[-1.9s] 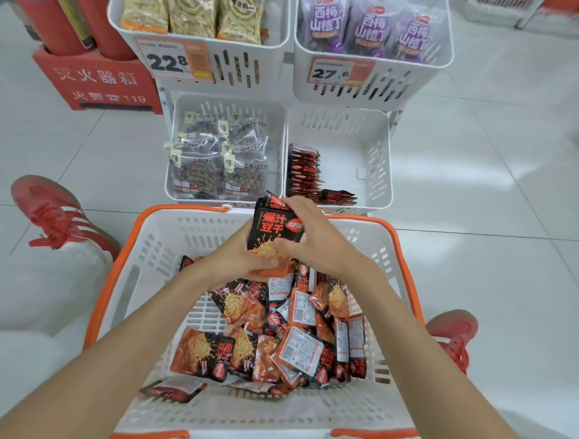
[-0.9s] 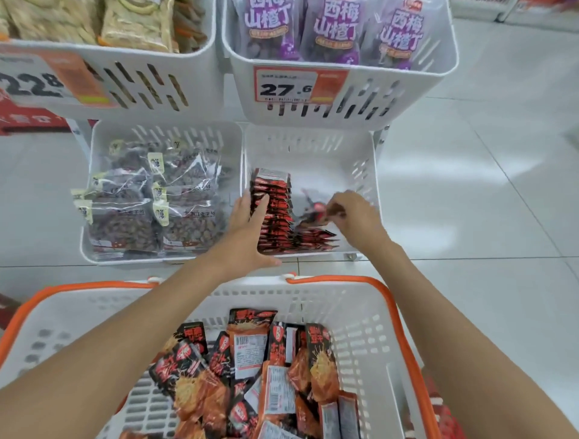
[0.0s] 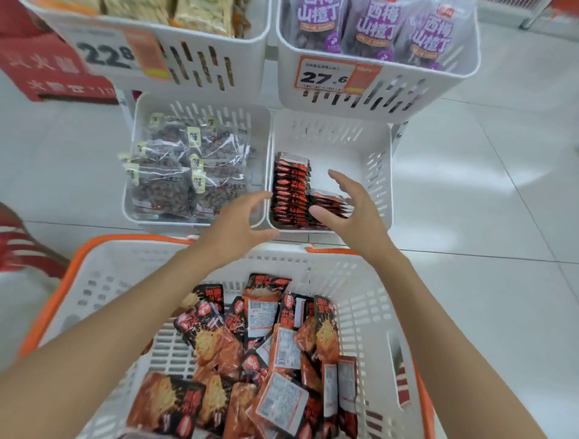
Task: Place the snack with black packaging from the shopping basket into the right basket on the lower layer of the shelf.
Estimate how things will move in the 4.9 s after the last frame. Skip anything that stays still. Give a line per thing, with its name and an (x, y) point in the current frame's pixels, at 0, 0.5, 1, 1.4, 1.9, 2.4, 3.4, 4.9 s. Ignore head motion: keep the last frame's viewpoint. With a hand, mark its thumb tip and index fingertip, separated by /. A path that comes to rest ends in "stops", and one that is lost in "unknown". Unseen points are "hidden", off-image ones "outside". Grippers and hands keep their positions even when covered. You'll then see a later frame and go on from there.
bunch of black snack packets: hidden (198, 334) (162, 332) (131, 328) (124, 334) (141, 321) (128, 335) (335, 156)
left hand: (281, 232)/(271, 193) (151, 354)/(143, 318) (154, 352)/(154, 340) (121, 349)/(135, 324) (122, 348)/(133, 327) (153, 343)/(146, 320) (135, 346)/(134, 321) (301, 229)/(283, 159)
right hand: (312, 208)/(328, 173) (197, 346)/(231, 304) (168, 363)/(170, 345) (189, 385)/(192, 365) (194, 356)/(190, 348) (180, 325)/(178, 287) (179, 430)/(185, 403) (342, 171)/(343, 155)

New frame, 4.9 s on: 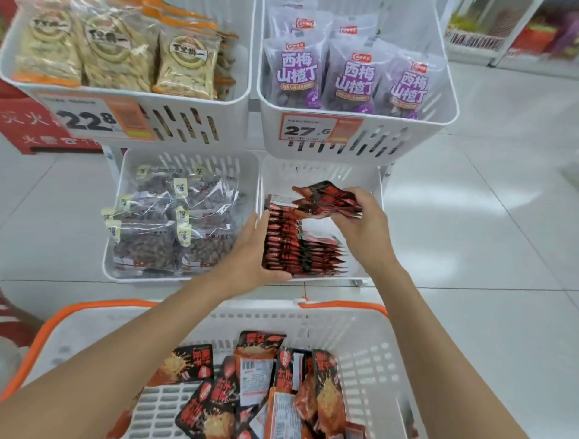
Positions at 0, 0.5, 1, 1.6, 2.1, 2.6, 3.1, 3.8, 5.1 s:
bunch of black snack packets: (326, 200) (285, 197) (283, 194) stops
bunch of black snack packets: hidden hidden hidden outside outside (210, 427) (194, 422) outside (215, 365)
left hand: (296, 277)/(274, 205) (296, 279)/(266, 209) (299, 272)/(263, 207) (271, 279)/(257, 233) (155, 437)/(152, 388) (191, 437)/(183, 387) (185, 407)/(192, 384) (173, 383)/(204, 373) (234, 389)/(219, 329)
right hand: (334, 214)/(334, 199) (287, 208)/(291, 195) (278, 212)/(301, 179) (294, 256)/(304, 215) outside/(252, 384) (238, 403)/(244, 410) (219, 370)/(227, 373) outside/(181, 385) (225, 345)/(228, 315)

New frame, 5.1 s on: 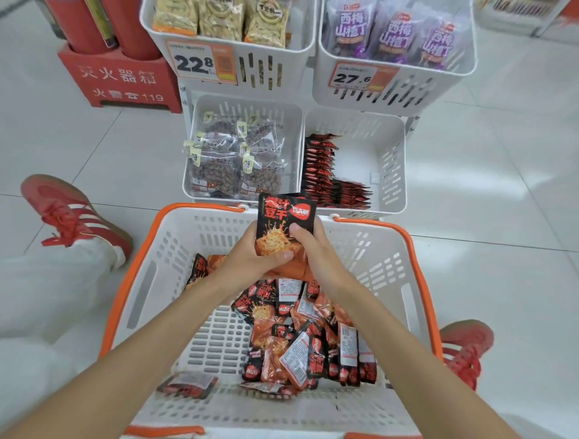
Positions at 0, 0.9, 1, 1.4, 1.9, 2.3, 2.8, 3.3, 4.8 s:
bunch of black snack packets: (285, 234) (355, 171) (353, 177) stops
bunch of black snack packets: hidden hidden hidden hidden hidden hidden hidden (277, 341) (207, 262)
left hand: (295, 252)/(282, 221) (338, 201)/(329, 154) (336, 201)/(326, 156) (339, 199)/(327, 157) (320, 217)/(316, 186) (242, 296)/(238, 268) (240, 311)/(233, 284) (236, 309)/(228, 290) (207, 274)/(198, 250)
right hand: (290, 225)/(290, 210) (359, 181)/(355, 168) (359, 189)/(356, 175) (337, 182)/(341, 172) (335, 215)/(341, 188) (276, 353)/(267, 305) (278, 358)/(252, 327) (269, 328)/(270, 324) (258, 302)/(258, 272)

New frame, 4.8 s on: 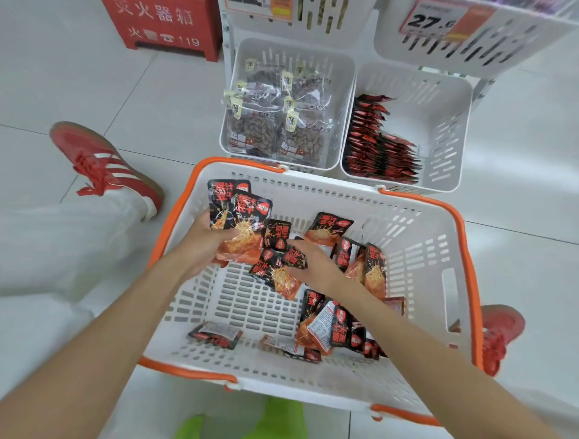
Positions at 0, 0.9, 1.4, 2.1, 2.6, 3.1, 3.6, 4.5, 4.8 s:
bunch of black snack packets: (240, 222) (228, 227) (243, 234) (237, 235) (275, 229) (308, 205) (378, 164) (398, 126) (393, 131)
left hand: (240, 233)/(231, 209) (226, 235)/(224, 219) (239, 234)/(240, 223) (242, 239)/(222, 224) (288, 237)/(268, 232) (317, 241)/(317, 219) (369, 190)/(373, 154) (379, 159)/(367, 107) (379, 161)/(367, 108)
right hand: (286, 267)/(289, 238) (293, 264)/(283, 256) (300, 248)/(285, 234) (296, 246)/(299, 244) (282, 238)/(294, 210) (303, 222)/(325, 167) (389, 176)/(382, 156) (388, 130)/(400, 111) (382, 142)/(396, 119)

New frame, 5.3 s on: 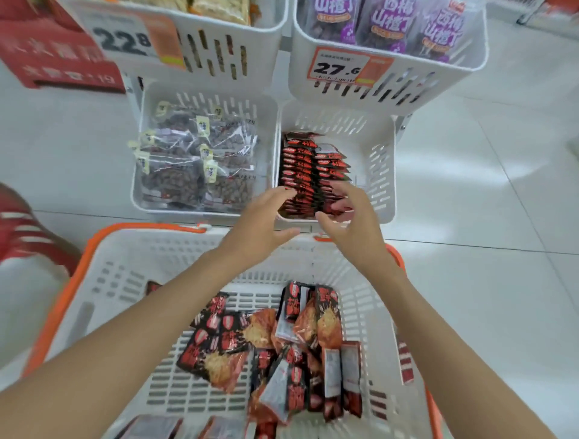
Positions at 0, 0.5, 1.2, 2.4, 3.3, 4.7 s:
bunch of black snack packets: (328, 319) (310, 320) (250, 337) (162, 338) (223, 334) (167, 319)
left hand: (301, 227)/(295, 188) (228, 321)/(220, 282) (261, 312)/(269, 322) (162, 347)/(157, 340) (191, 331)/(187, 335) (180, 319)/(179, 302)
right hand: (319, 215)/(330, 185) (293, 345)/(313, 298) (255, 344)/(245, 307) (236, 351)/(248, 307) (238, 329)/(234, 317) (231, 316)/(232, 309)

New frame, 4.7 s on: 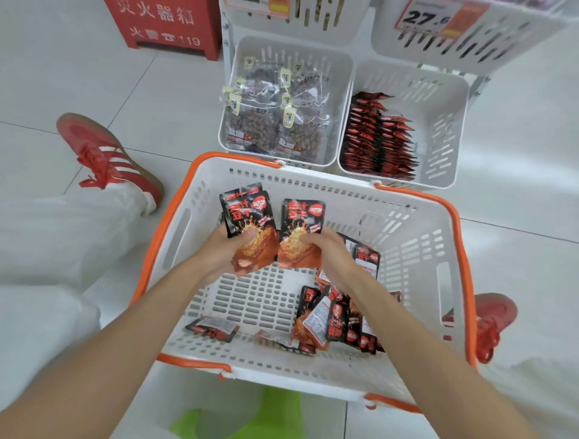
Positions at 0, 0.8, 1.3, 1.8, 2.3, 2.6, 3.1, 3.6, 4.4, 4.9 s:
bunch of black snack packets: (250, 229) (324, 229) (332, 234) (347, 224) (378, 170) (417, 126) (420, 103) (393, 105) (393, 98) (396, 91)
left hand: (258, 232)/(255, 224) (333, 268)/(327, 226) (338, 260)/(336, 237) (351, 252)/(350, 228) (375, 205)/(375, 162) (405, 165)/(393, 103) (386, 136)/(386, 91) (383, 126)/(362, 96) (382, 128)/(364, 95) (377, 145)/(375, 121)
right hand: (297, 240)/(297, 235) (318, 207)/(346, 176) (333, 225)/(360, 176) (343, 221)/(376, 169) (382, 180)/(380, 164) (426, 134)/(431, 125) (421, 119)/(425, 100) (382, 114)/(390, 99) (394, 103)/(410, 92) (394, 140)/(408, 124)

